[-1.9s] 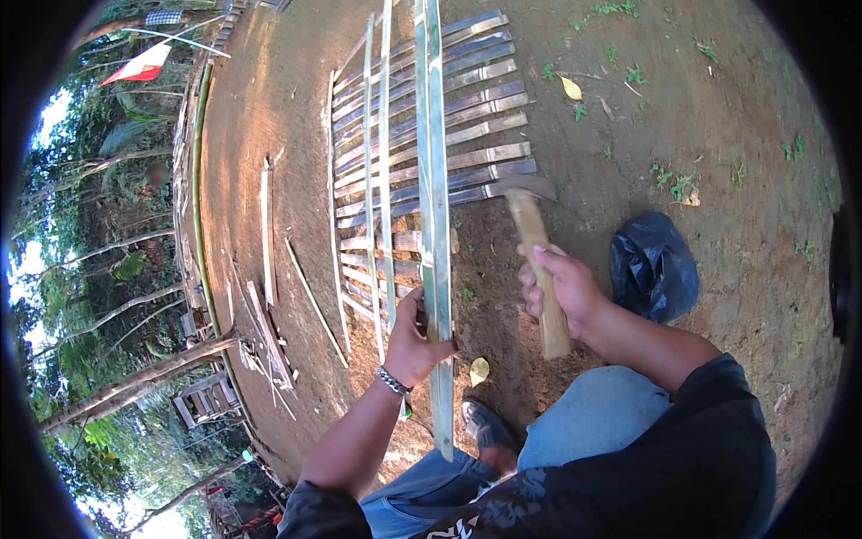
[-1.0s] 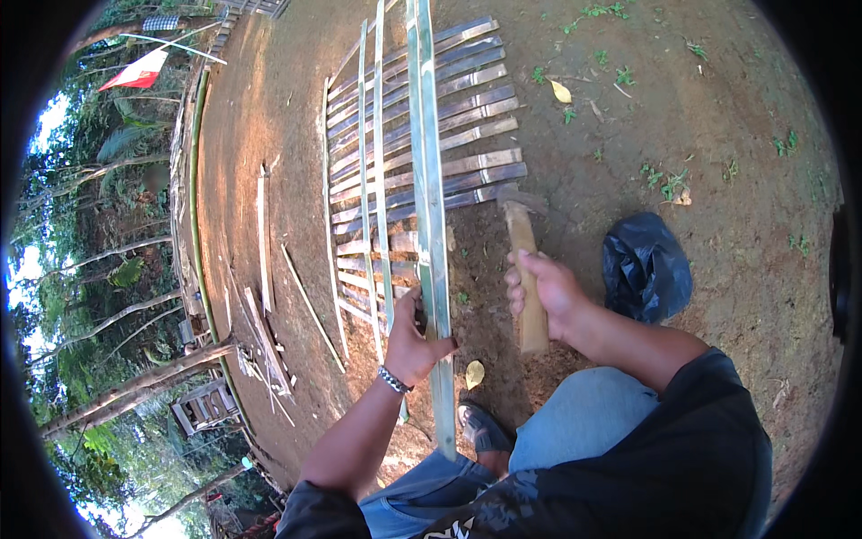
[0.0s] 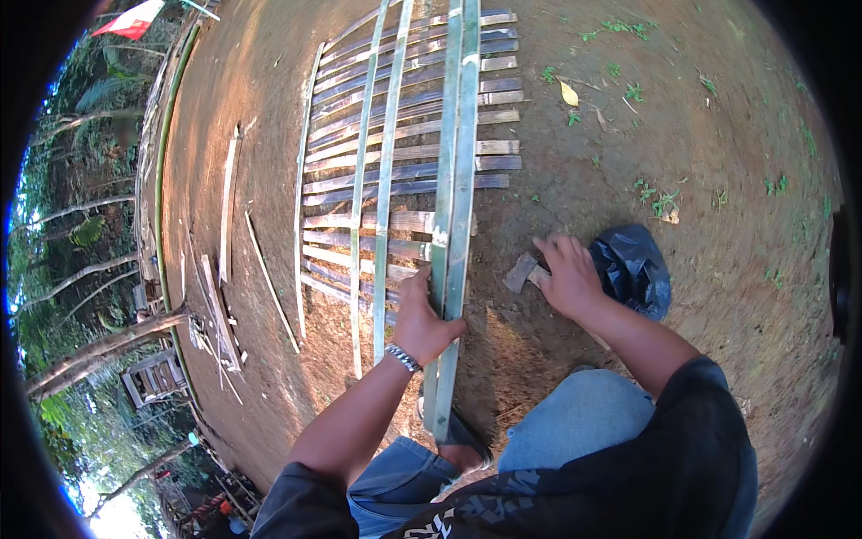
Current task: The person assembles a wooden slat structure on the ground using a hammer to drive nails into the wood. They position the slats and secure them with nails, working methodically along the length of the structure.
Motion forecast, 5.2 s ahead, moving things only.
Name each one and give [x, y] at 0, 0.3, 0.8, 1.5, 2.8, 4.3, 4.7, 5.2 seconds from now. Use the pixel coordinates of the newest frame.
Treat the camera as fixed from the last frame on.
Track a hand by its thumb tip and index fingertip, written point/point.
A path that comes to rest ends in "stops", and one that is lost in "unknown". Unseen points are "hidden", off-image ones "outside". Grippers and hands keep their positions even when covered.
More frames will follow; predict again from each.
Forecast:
bamboo slat fence panel: [385, 159] [409, 165] [384, 171] [381, 192] [422, 181] [429, 159] stops
left hand: [461, 322]/[425, 268] [487, 306]/[453, 262] [460, 324]/[426, 272] [459, 326]/[425, 272] [502, 304]/[473, 261] [458, 206]/[466, 193] stops
right hand: [540, 276]/[538, 240] [529, 210]/[527, 189] [503, 198]/[502, 181] [508, 196]/[507, 181] [529, 214]/[526, 186] [498, 255]/[523, 231] [498, 254]/[524, 231] [506, 234]/[531, 208]

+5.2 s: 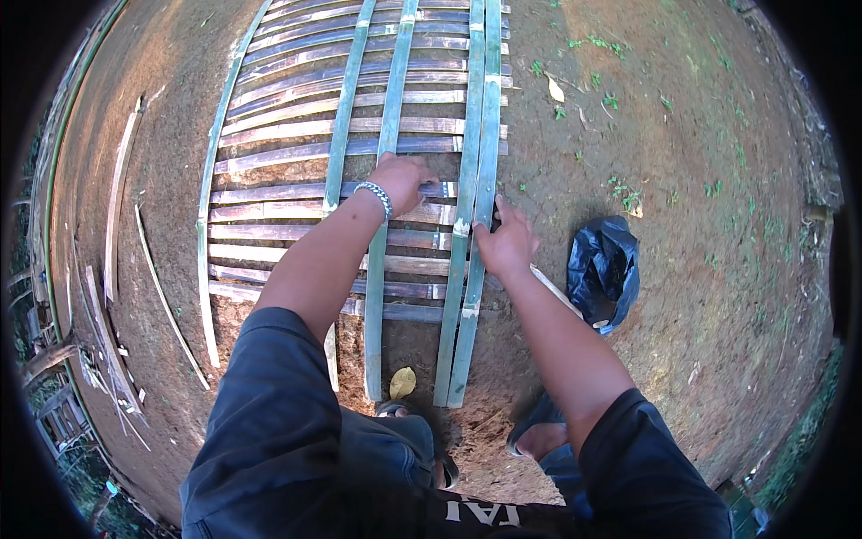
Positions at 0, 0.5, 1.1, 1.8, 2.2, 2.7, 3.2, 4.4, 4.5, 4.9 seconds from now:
left hand: [416, 199]/[433, 183] [415, 200]/[434, 183] [365, 192]/[335, 164] [441, 160]/[453, 147] [440, 167]/[449, 150] [447, 203]/[452, 183] [446, 198]/[459, 188] [467, 156]/[474, 132] [489, 141]/[492, 113] [508, 137]/[504, 104]

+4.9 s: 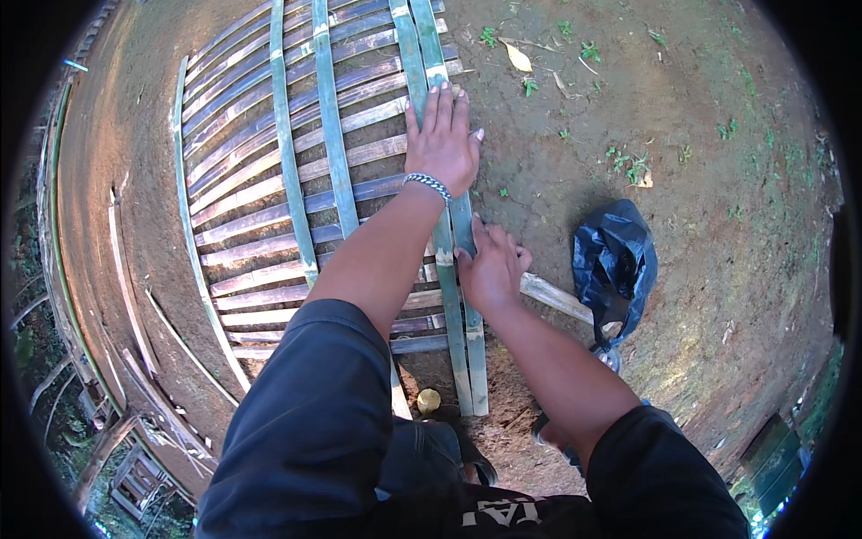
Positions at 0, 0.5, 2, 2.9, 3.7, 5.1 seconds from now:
left hand: [475, 132]/[460, 94] [460, 150]/[459, 114] [479, 126]/[447, 82] [468, 130]/[447, 90] unknown
right hand: [463, 256]/[477, 219] [462, 281]/[470, 243] [485, 214]/[471, 207] [531, 294]/[533, 269] [562, 354]/[568, 317] [507, 310]/[518, 287]

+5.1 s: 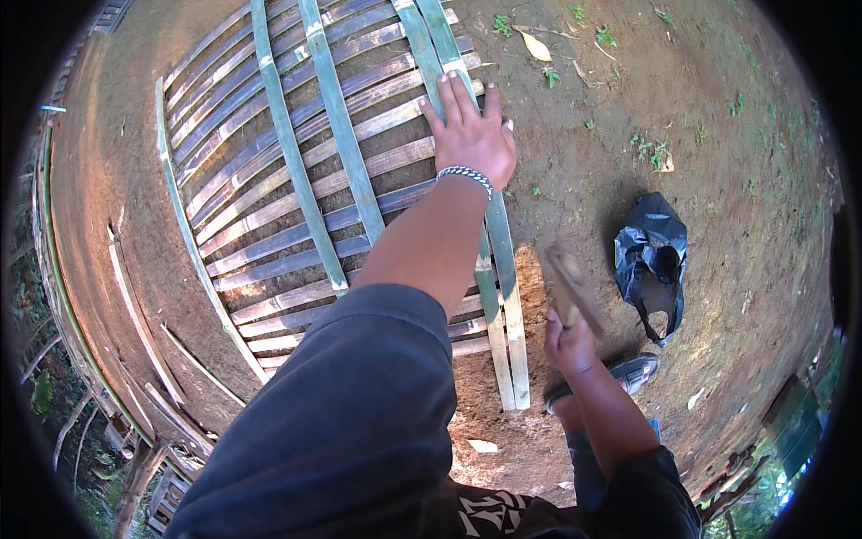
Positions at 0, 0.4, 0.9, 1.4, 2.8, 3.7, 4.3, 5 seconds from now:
wooden-handled hatchet: [567, 299] [528, 255] [559, 248] [553, 241] [540, 239] [522, 241] [510, 239] [518, 240]
right hand: [544, 308]/[553, 283] [536, 305]/[547, 288] [511, 286]/[514, 284] [506, 280]/[511, 275] [500, 285]/[504, 280] [492, 295]/[495, 287] stops

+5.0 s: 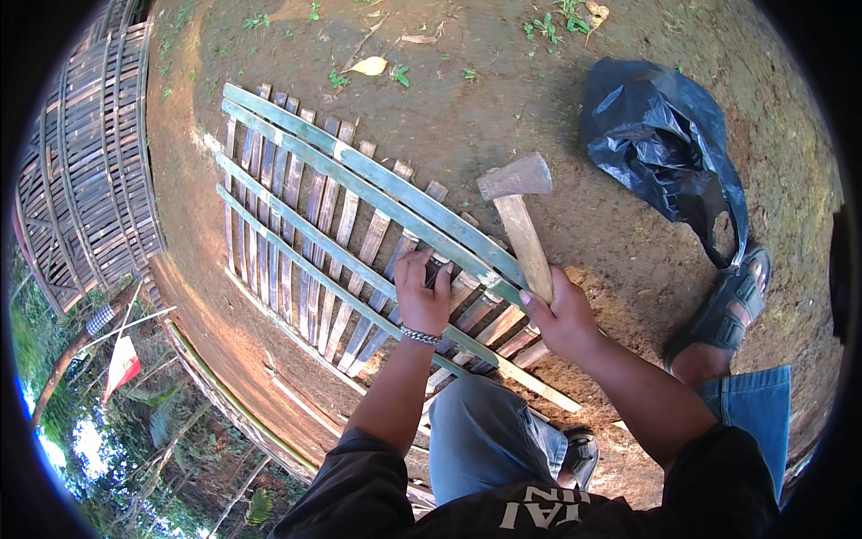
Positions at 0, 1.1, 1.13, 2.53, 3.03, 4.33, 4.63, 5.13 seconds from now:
wooden-handled hatchet: [519, 226] [520, 220] [519, 220] [591, 184] [581, 188] [590, 176] stops
left hand: [445, 269]/[431, 251] [445, 268]/[434, 250] [446, 268]/[434, 250] [464, 263]/[449, 241] stops
right hand: [524, 293]/[536, 280] [524, 292]/[536, 275] [525, 292]/[537, 275] [608, 278]/[618, 216] [604, 275]/[607, 213] [601, 274]/[613, 213] [603, 273]/[608, 216] [603, 270]/[614, 209]

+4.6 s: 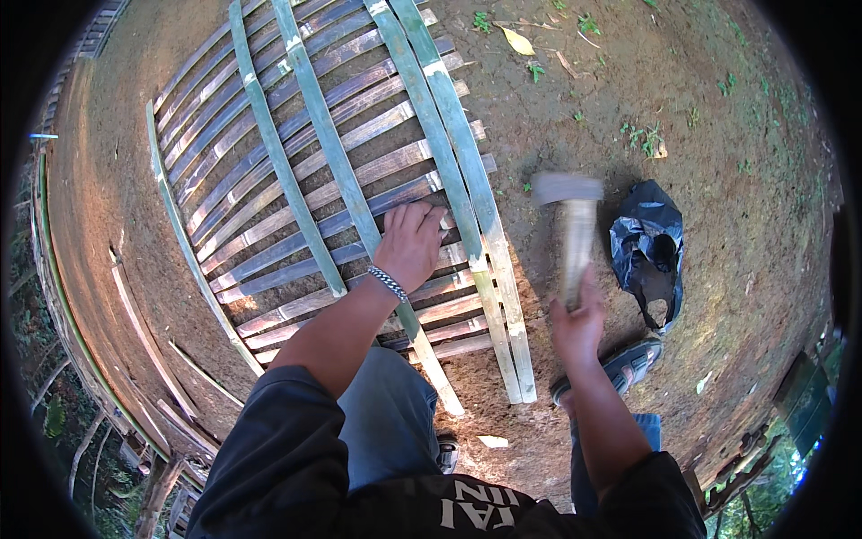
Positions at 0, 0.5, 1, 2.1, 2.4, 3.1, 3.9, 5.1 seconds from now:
wooden-handled hatchet: [576, 232] [578, 231] [569, 229] [513, 249] [627, 291] [551, 233] [537, 236] [570, 268]
right hand: [551, 303]/[577, 264] [553, 300]/[584, 262] [552, 299]/[580, 259] [544, 305]/[549, 277] [548, 306]/[559, 280] [553, 293]/[566, 274] [549, 295]/[561, 280] [563, 307]/[581, 281]

